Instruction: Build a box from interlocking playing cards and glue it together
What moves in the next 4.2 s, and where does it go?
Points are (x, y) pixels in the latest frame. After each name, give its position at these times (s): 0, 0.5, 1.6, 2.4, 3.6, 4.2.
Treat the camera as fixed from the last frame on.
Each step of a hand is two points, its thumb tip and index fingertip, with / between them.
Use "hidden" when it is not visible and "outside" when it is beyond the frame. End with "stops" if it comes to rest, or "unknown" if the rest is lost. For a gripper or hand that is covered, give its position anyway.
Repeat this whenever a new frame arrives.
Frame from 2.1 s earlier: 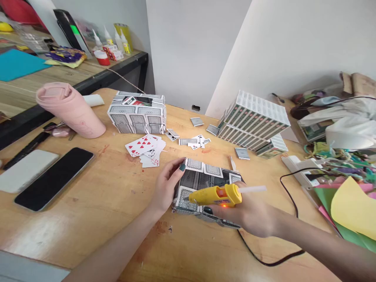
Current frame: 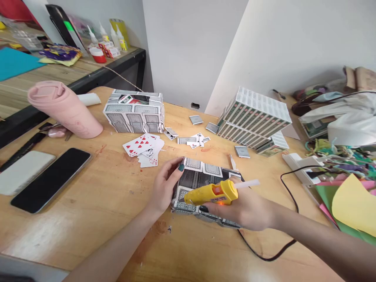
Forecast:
yellow hot glue gun: hidden (220, 184) (228, 152) stops
left hand: (182, 168)/(183, 159) (183, 168)/(183, 159) (179, 166)/(183, 159) (179, 168)/(183, 159) (184, 176)/(189, 163) (183, 171)/(188, 163)

